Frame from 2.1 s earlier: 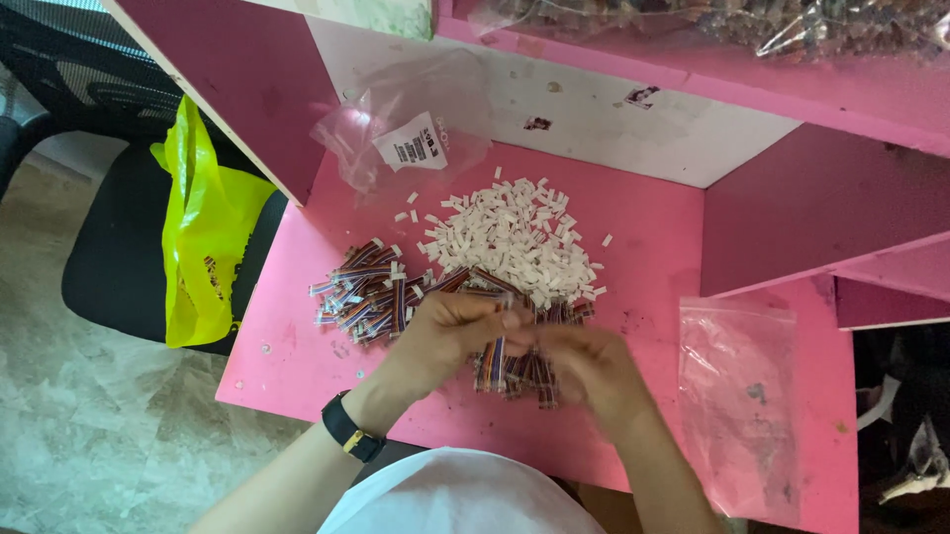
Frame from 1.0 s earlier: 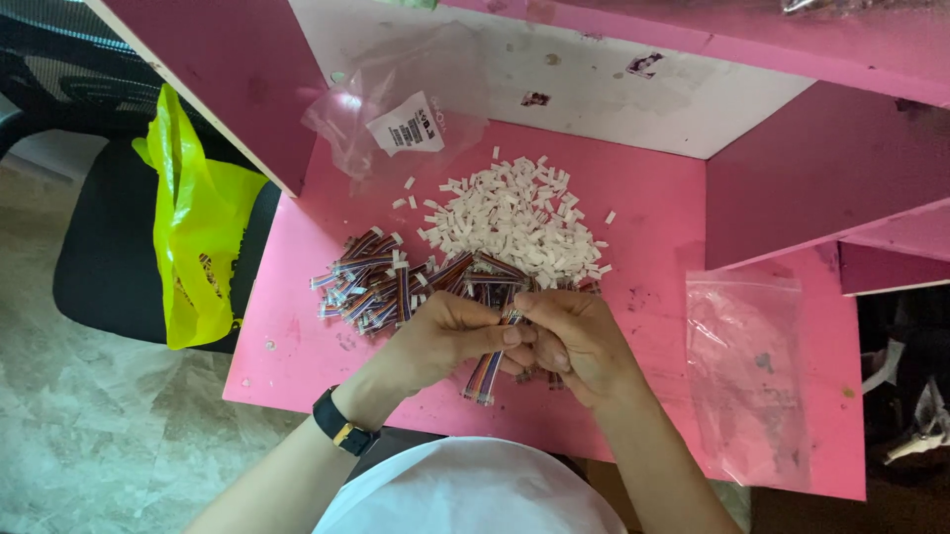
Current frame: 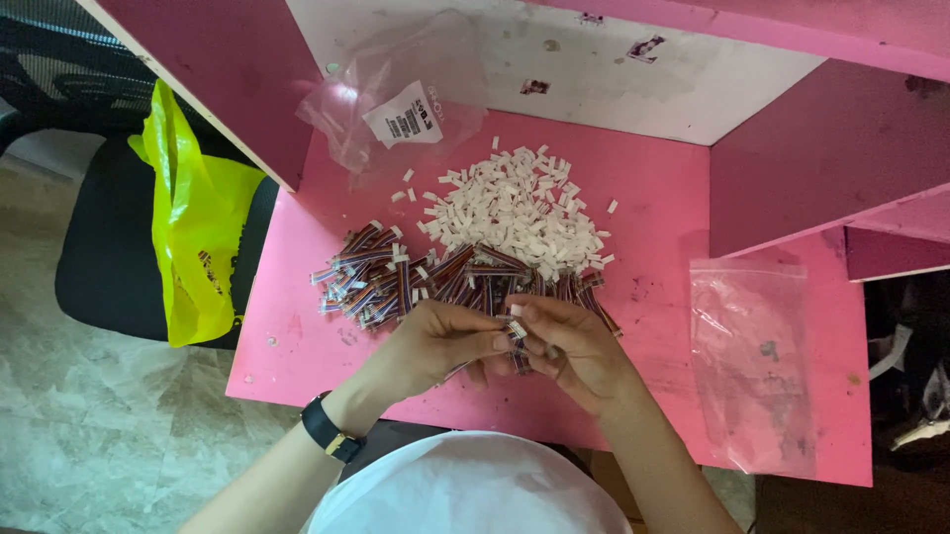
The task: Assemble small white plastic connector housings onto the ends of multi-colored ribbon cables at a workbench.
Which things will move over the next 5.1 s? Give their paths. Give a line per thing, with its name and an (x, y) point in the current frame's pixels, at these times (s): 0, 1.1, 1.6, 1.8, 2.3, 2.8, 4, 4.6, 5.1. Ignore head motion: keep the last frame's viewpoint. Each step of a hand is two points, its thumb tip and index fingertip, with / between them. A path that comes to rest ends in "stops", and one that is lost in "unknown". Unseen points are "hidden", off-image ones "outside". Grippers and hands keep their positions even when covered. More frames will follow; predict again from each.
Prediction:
multi-colored ribbon cable: (472, 357) (455, 354) (455, 352) (453, 351) (453, 347) (459, 347) (476, 341) (460, 336) (471, 324)
white connector housing: (517, 329) (515, 338) (516, 337) (514, 336) (514, 335) (512, 333) (514, 335) (492, 333) (501, 326)
left hand: (498, 347)/(510, 340) (490, 351)/(501, 351) (495, 349)/(503, 349) (492, 351)/(498, 351) (490, 344)/(499, 347) (493, 346)/(500, 346) (493, 336)/(499, 356) (471, 343)/(480, 357) (477, 334)/(484, 358)
right hand: (532, 315)/(513, 302) (530, 346)/(511, 328) (532, 340)/(514, 324) (533, 338)/(513, 321) (531, 338)/(511, 321) (529, 338)/(513, 320) (516, 340)/(510, 323) (494, 339)/(489, 321) (504, 333)/(498, 320)

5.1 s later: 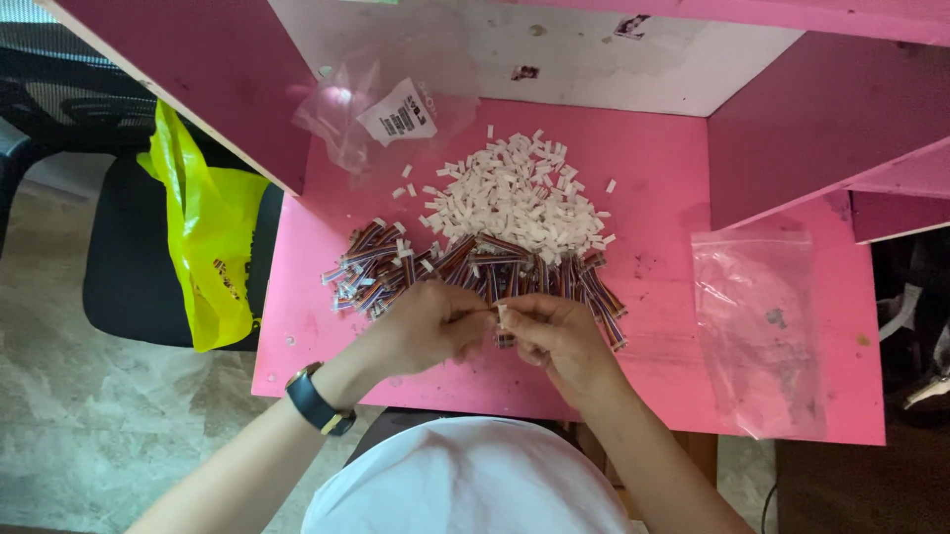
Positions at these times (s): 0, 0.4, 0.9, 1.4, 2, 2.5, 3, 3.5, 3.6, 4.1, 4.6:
multi-colored ribbon cable: (472, 313) (485, 293) (483, 300) hidden hidden hidden hidden hidden hidden hidden hidden
multi-colored ribbon cable: hidden hidden hidden hidden (557, 312) (513, 302) (494, 324) (462, 332) (459, 340) (456, 340) (391, 339)
white connector housing: hidden hidden hidden hidden hidden hidden hidden (501, 301) (501, 312) (499, 311) (413, 307)
left hand: (478, 322)/(487, 346) (484, 301)/(481, 299) (484, 308)/(483, 304) (400, 275)/(401, 273) (549, 341)/(549, 341) (515, 274)/(534, 276) (515, 298)/(525, 304) (479, 317)/(491, 308) (481, 331)/(493, 321) (479, 327)/(491, 322) (407, 319)/(415, 322)
right hand: (506, 320)/(500, 308) (512, 301)/(507, 287) (503, 306)/(499, 294) (593, 307)/(596, 306) (570, 338)/(566, 343) (547, 322)/(539, 320) (536, 272)/(523, 284) (522, 303)/(509, 287) (518, 315)/(504, 295) (504, 319)/(486, 299) (454, 418)/(446, 398)

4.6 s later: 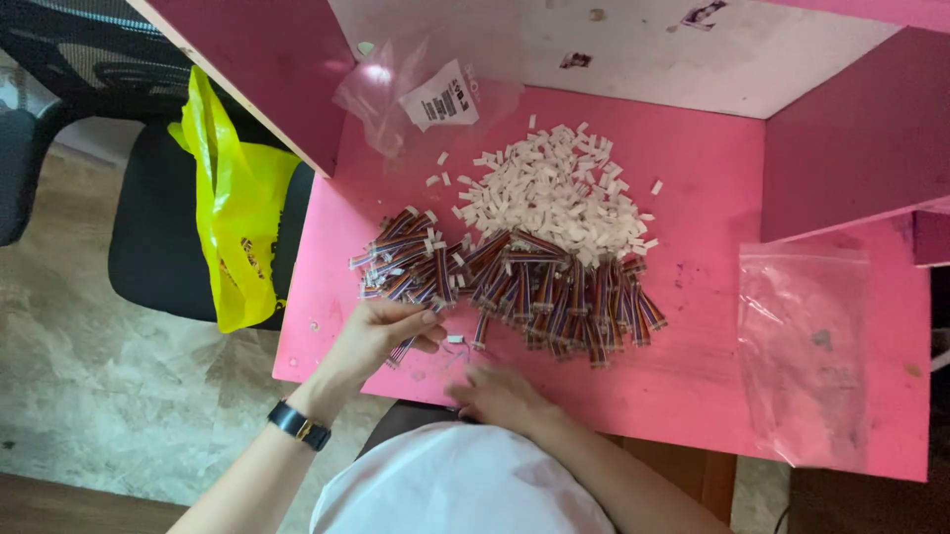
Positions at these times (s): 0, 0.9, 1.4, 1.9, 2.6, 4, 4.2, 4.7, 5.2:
multi-colored ribbon cable: (414, 335) (443, 356) (453, 361) (446, 352) (451, 344) (477, 317) (474, 332) (486, 317) (437, 277)
white connector housing: (438, 304) (486, 328) (507, 344) (508, 333) (514, 327) (513, 312) (509, 328) (511, 323) (466, 280)
left hand: (431, 316)/(439, 318) (470, 342)/(481, 339) (486, 354)/(501, 344) (483, 350)/(494, 352) (488, 342)/(497, 338) (491, 327)/(506, 335) (484, 329)/(494, 334) (494, 329)/(488, 328) (448, 306)/(459, 290)
right hand: (468, 416)/(460, 394) (475, 346)/(454, 296) (509, 347)/(489, 326) (521, 338)/(503, 318) (532, 332)/(513, 308) (516, 326)/(509, 307) (512, 338)/(510, 318) (515, 331)/(511, 312) (562, 309)/(554, 298)

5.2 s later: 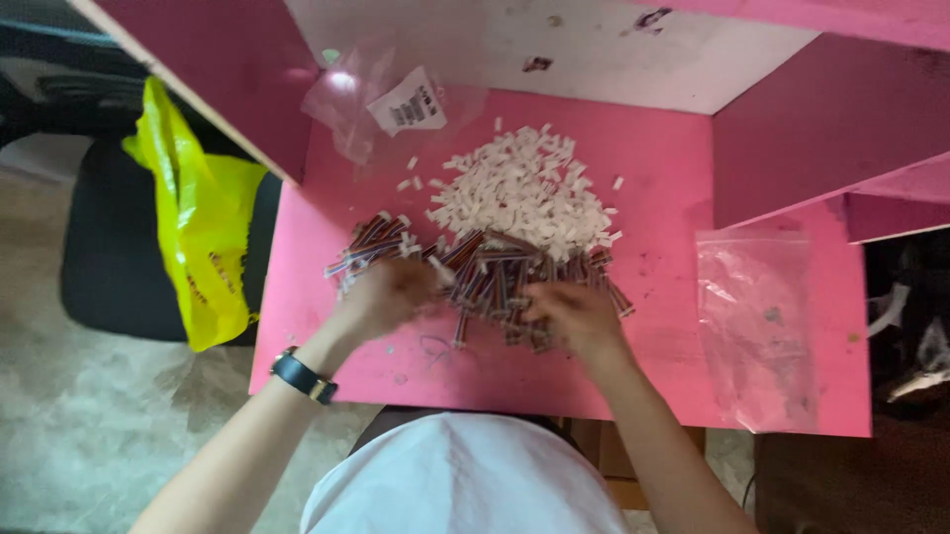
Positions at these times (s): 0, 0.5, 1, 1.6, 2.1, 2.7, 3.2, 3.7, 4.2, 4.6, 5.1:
multi-colored ribbon cable: hidden (621, 280) (531, 276) (506, 279) (498, 340) (467, 329) (460, 350) (453, 343) (457, 333) (463, 336) (465, 327)
white connector housing: hidden hidden hidden hidden hidden (503, 297) (513, 333) (512, 325) (513, 323) (516, 322) (515, 315)
left hand: (428, 302)/(438, 285) (435, 276)/(448, 265) (519, 282)/(531, 281) (509, 275)/(522, 277) (522, 317)/(531, 331) (490, 308)/(498, 322) (489, 342)/(507, 348) (488, 337)/(497, 341) (495, 332)/(497, 332) (497, 329)/(502, 334) (492, 317)/(503, 330)
right hand: (540, 299)/(532, 289) (616, 299)/(632, 301) (553, 278)/(535, 307) (514, 314)/(517, 347) (529, 289)/(521, 295) (537, 304)/(524, 272) (523, 332)/(507, 315) (527, 329)/(512, 309) (523, 330)/(514, 309) (525, 325)/(519, 311) (520, 320)/(517, 304)

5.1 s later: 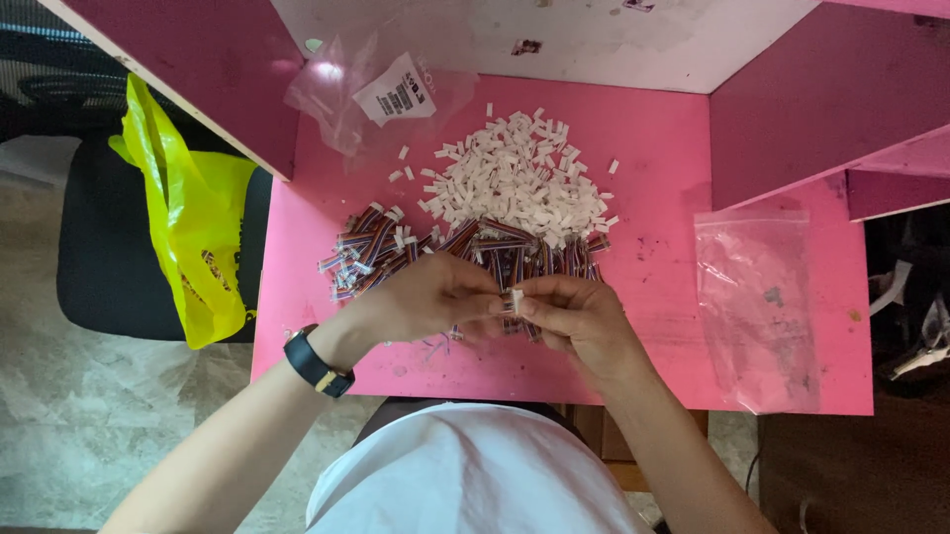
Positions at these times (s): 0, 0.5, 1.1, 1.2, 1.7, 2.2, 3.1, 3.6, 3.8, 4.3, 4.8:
multi-colored ribbon cable: (466, 316) (474, 311) (475, 314) (476, 313) (472, 305) (468, 326) (484, 307) (502, 300) stops
left hand: (494, 305)/(504, 318) (483, 304)/(496, 311) (489, 312)/(501, 314) (490, 307)/(494, 313) (484, 310)/(482, 325) (483, 309)/(501, 322) (487, 304)/(501, 304) (503, 294)/(496, 287) (500, 297)/(499, 289) (492, 299)/(505, 292) (491, 290)/(488, 293)
right hand: (521, 308)/(518, 292) (519, 310)/(515, 291) (512, 315)/(508, 296) (511, 312)/(508, 296) (502, 313)/(501, 296) (510, 317)/(505, 301) (514, 308)/(509, 297) (522, 297)/(516, 288) (519, 294)/(513, 286) (518, 298)/(516, 286) (513, 306)/(513, 289)

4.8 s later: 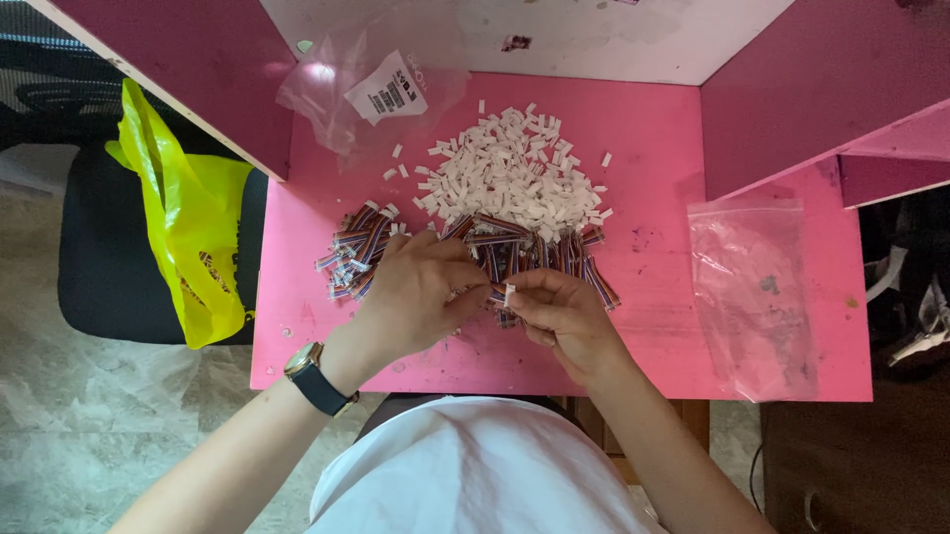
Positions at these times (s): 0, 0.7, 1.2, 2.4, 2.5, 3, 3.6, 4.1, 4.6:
multi-colored ribbon cable: (487, 297) (490, 301) (477, 304) (365, 205) stops
white connector housing: (509, 295) (515, 303) (505, 306) (394, 211) stops
multi-colored ribbon cable: hidden hidden hidden (478, 305) (477, 301) (484, 317) (466, 316) (457, 336) (415, 320)
white connector housing: hidden hidden hidden hidden hidden (490, 269) (498, 272) (499, 306) (449, 282)
left hand: (483, 287)/(481, 290) (491, 301)/(485, 299) (487, 316)/(485, 305) (460, 325)/(459, 329) (474, 329)/(483, 328) (497, 289)/(506, 303) (485, 289)/(498, 290) (480, 324)/(495, 317) (436, 296)/(450, 297)
right hand: (506, 302)/(506, 286) (516, 313)/(510, 296) (507, 312)/(505, 297) (480, 338)/(482, 350) (482, 340)/(477, 344) (534, 292)/(518, 304) (534, 286)/(512, 251) (522, 324)/(506, 287) (559, 206)/(586, 173)

